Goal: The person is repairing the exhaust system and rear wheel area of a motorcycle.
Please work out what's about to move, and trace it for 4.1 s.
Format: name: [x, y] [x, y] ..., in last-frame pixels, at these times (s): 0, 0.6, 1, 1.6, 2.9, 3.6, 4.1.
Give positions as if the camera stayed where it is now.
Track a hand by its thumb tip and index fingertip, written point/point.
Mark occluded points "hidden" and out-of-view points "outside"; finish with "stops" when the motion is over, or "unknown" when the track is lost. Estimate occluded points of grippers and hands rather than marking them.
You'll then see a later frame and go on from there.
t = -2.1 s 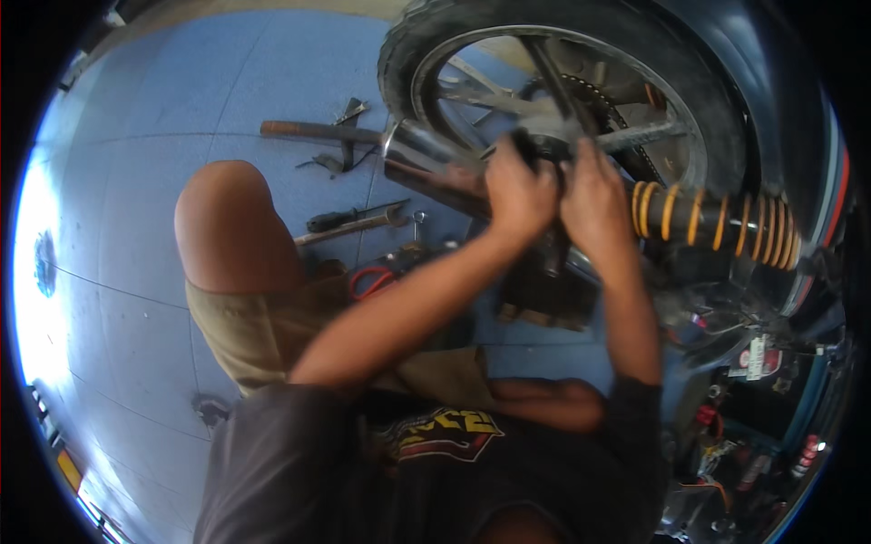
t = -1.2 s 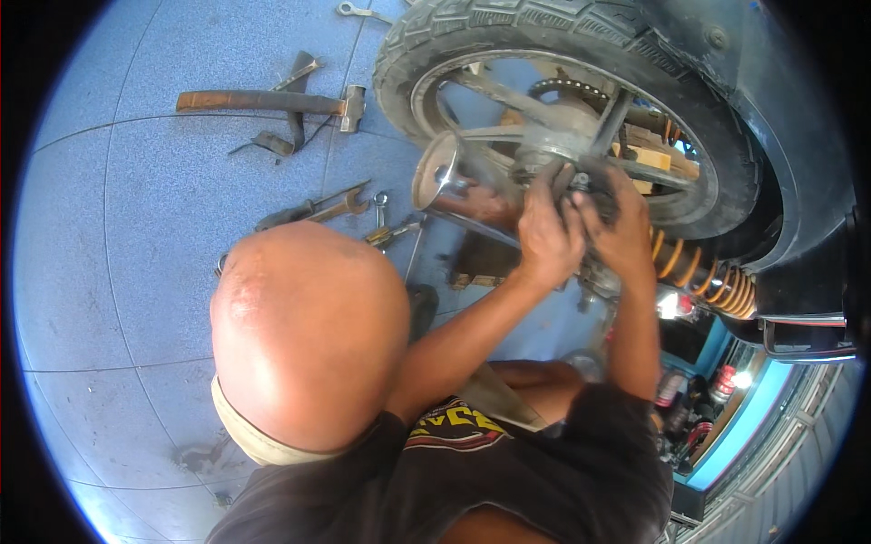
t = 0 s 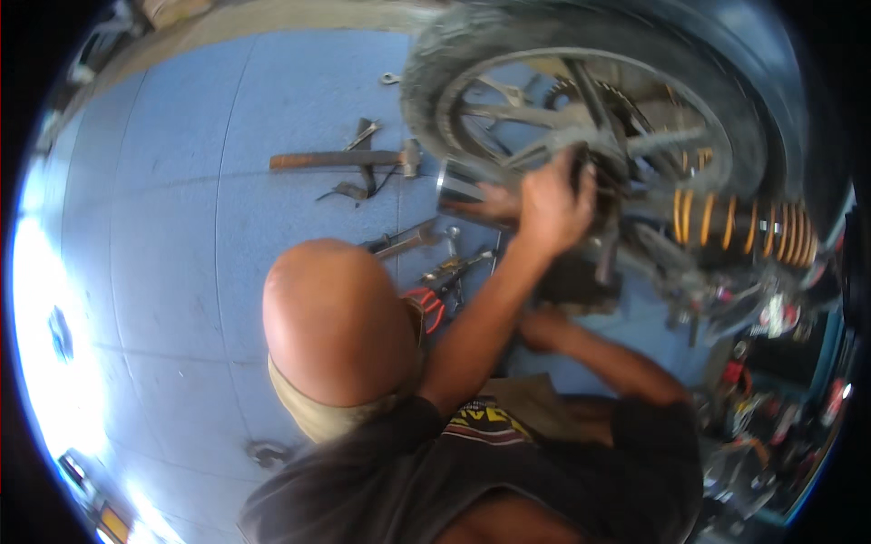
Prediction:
black-handled screwdriver: [389, 238] [389, 238] [389, 238] [389, 238] hidden [378, 156] [460, 148]
T-handle socket wrench: [495, 258] [513, 255] [504, 281] [582, 339] hidden hidden hidden
left hand: [591, 168]/[580, 149] [580, 158]/[572, 144] [576, 162]/[567, 144] [569, 174]/[558, 146] [520, 183]/[549, 144] [302, 120]/[345, 157] [434, 158]/[443, 142]
right hand: [526, 335]/[524, 330] [483, 265]/[491, 256] [479, 276]/[499, 259] [516, 330]/[499, 321] [330, 263]/[334, 260] [297, 236]/[293, 217] [654, 242]/[664, 240]

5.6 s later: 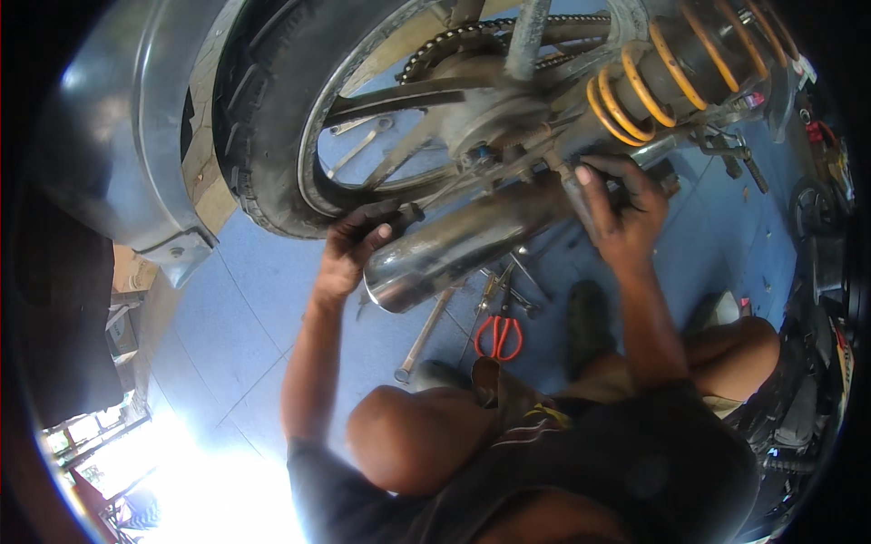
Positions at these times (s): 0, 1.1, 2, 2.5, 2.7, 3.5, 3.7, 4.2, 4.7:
black-handled screwdriver: [414, 212] [421, 214] [405, 232] [401, 233] [392, 239] [409, 221] stops
left hand: [390, 229]/[397, 208] [388, 229]/[387, 196] [424, 198]/[364, 204] [419, 189]/[385, 179] [407, 197]/[367, 178] [434, 178]/[377, 185] [433, 182]/[374, 186] [430, 178]/[373, 195] [434, 174]/[372, 181]
right hand: [585, 170]/[590, 162] [543, 169]/[552, 189] [462, 161]/[460, 141] [460, 158]/[458, 134] unknown

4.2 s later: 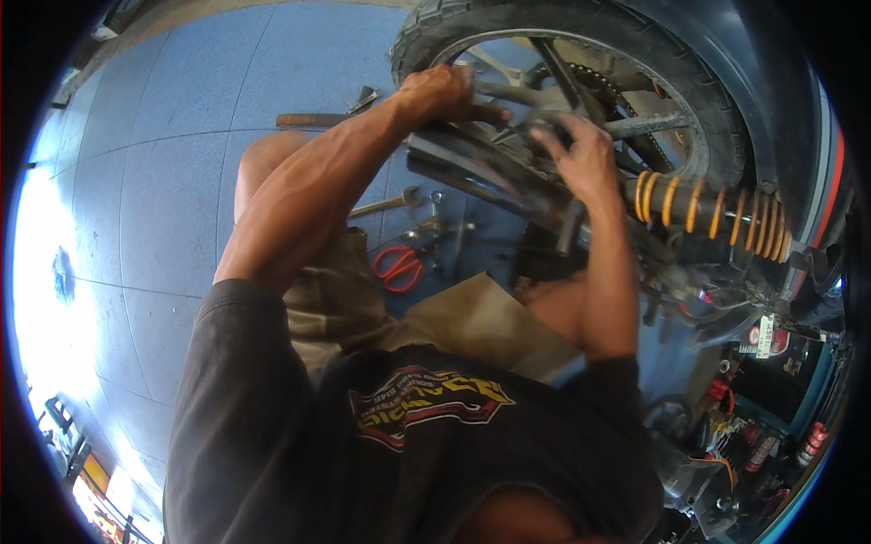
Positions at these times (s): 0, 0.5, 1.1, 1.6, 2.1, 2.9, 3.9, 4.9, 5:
black-handled screwdriver: [495, 116] [496, 116] [490, 117] [492, 116] [494, 116] [485, 116] [477, 122] stops
T-handle socket wrench: hidden hidden hidden hidden hidden hidden [487, 313] [518, 219] [518, 220]
left hand: [505, 119]/[450, 91] [509, 119]/[458, 84] [506, 126]/[456, 87] [491, 128]/[470, 95] [493, 117]/[450, 90] [499, 100]/[454, 91] [479, 76]/[449, 86] [480, 95]/[444, 86] [480, 95]/[443, 87]
right hand: [541, 130]/[551, 116] [545, 138]/[557, 116] [548, 136]/[564, 128] [473, 134]/[489, 101] [406, 243]/[418, 239] [503, 248]/[513, 252] [492, 225]/[500, 210] [510, 252]/[511, 251] [511, 247]/[511, 248]

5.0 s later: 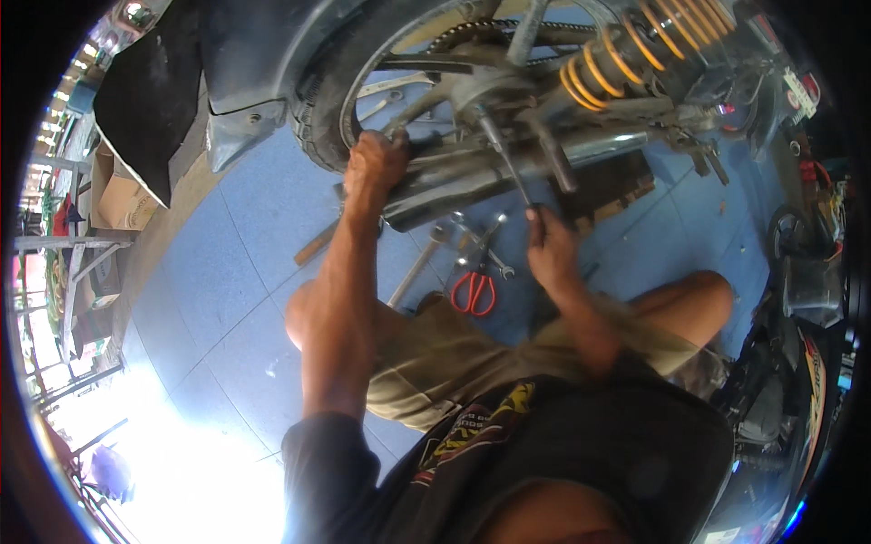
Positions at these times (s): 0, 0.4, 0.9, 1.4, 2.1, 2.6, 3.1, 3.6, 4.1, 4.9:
black-handled screwdriver: [427, 144] [426, 143] [420, 147] [424, 145] [417, 149] [424, 138] [428, 142] [441, 134] [439, 137] [446, 133]
T-handle socket wrench: [521, 190] [516, 190] [466, 196] [518, 201] [490, 251] [485, 245] [485, 254] [485, 267] stops
left hand: [404, 129]/[377, 145] [400, 129]/[372, 143] [395, 129]/[376, 149] [395, 129]/[373, 149] [393, 128]/[372, 151] [397, 124]/[373, 143] [401, 132]/[384, 141] [404, 128]/[396, 136] [400, 130]/[400, 136] [408, 129]/[405, 133]
right hand: [530, 219]/[532, 219] [525, 216]/[525, 217] [496, 204]/[503, 209] [528, 232]/[529, 232] [511, 251]/[519, 248] [475, 247]/[482, 235] [439, 245]/[436, 231] [489, 100]/[479, 81] [485, 110]/[464, 99] [492, 113]/[474, 91]

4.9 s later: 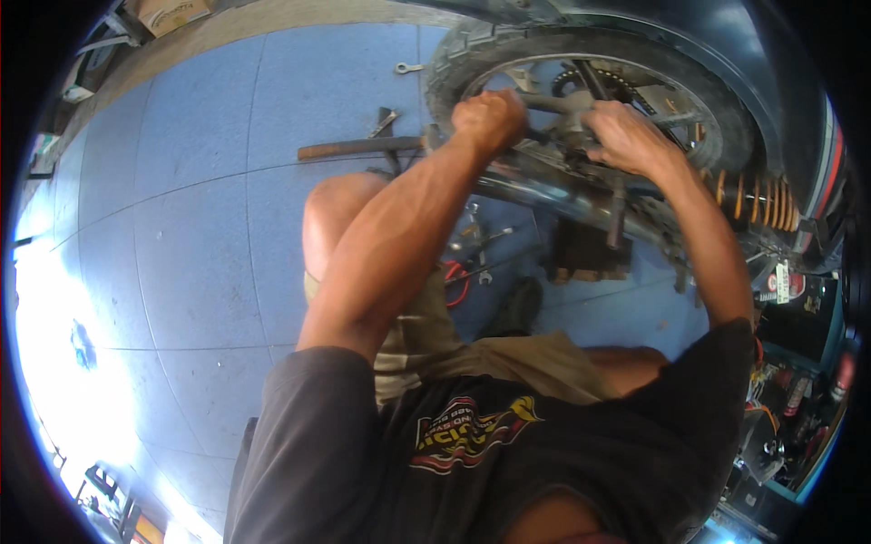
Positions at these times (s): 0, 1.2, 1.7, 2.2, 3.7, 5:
black-handled screwdriver: [538, 136] [529, 136] [529, 136] [531, 137] [528, 135] [491, 125]
left hand: [512, 110]/[501, 110] [506, 106]/[494, 110] [507, 108]/[495, 110] [506, 108]/[493, 109] [513, 110]/[490, 109] [494, 102]/[455, 107]
right hand: [594, 151]/[593, 126] [592, 151]/[585, 128] [591, 152]/[586, 131] [583, 152]/[584, 124] [580, 152]/[581, 129] [706, 269]/[712, 260]

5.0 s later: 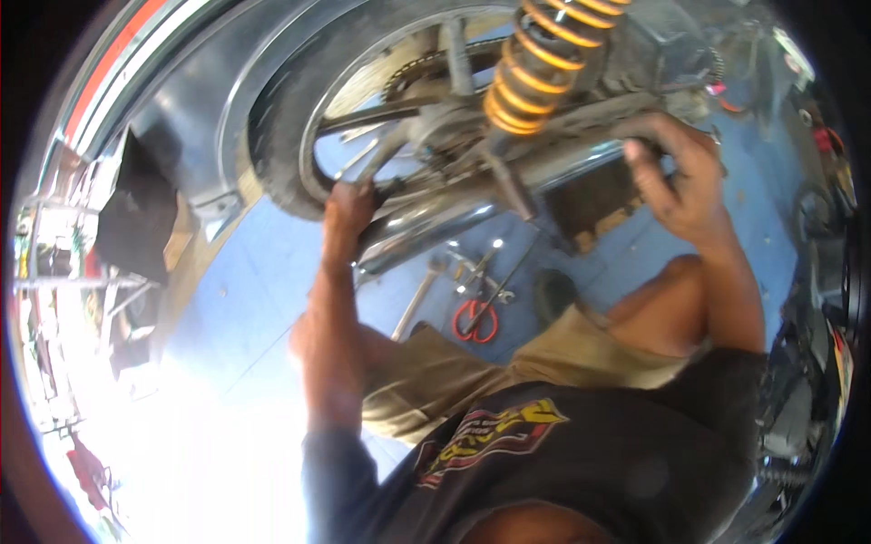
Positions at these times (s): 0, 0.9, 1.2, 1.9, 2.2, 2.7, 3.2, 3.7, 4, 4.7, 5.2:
black-handled screwdriver: [392, 188] [388, 189] [396, 195] [443, 295] [470, 292] [416, 165] [427, 151] [425, 148] [409, 166] [419, 154] [421, 147]
left hand: [373, 175]/[359, 200] [381, 180]/[379, 199] [383, 191]/[395, 200] [443, 291]/[423, 297] [471, 319]/[450, 313] [414, 170]/[407, 172] [425, 161]/[416, 158] [421, 167]/[410, 157] [400, 171]/[393, 167] [415, 166]/[406, 152] [430, 161]/[413, 152]
right hand: [616, 160]/[614, 142] [552, 177]/[549, 162] [564, 172]/[561, 163] [536, 110]/[532, 98] [526, 110]/[517, 101] [527, 111]/[522, 101] [527, 116]/[517, 94] [524, 118]/[513, 101] stops

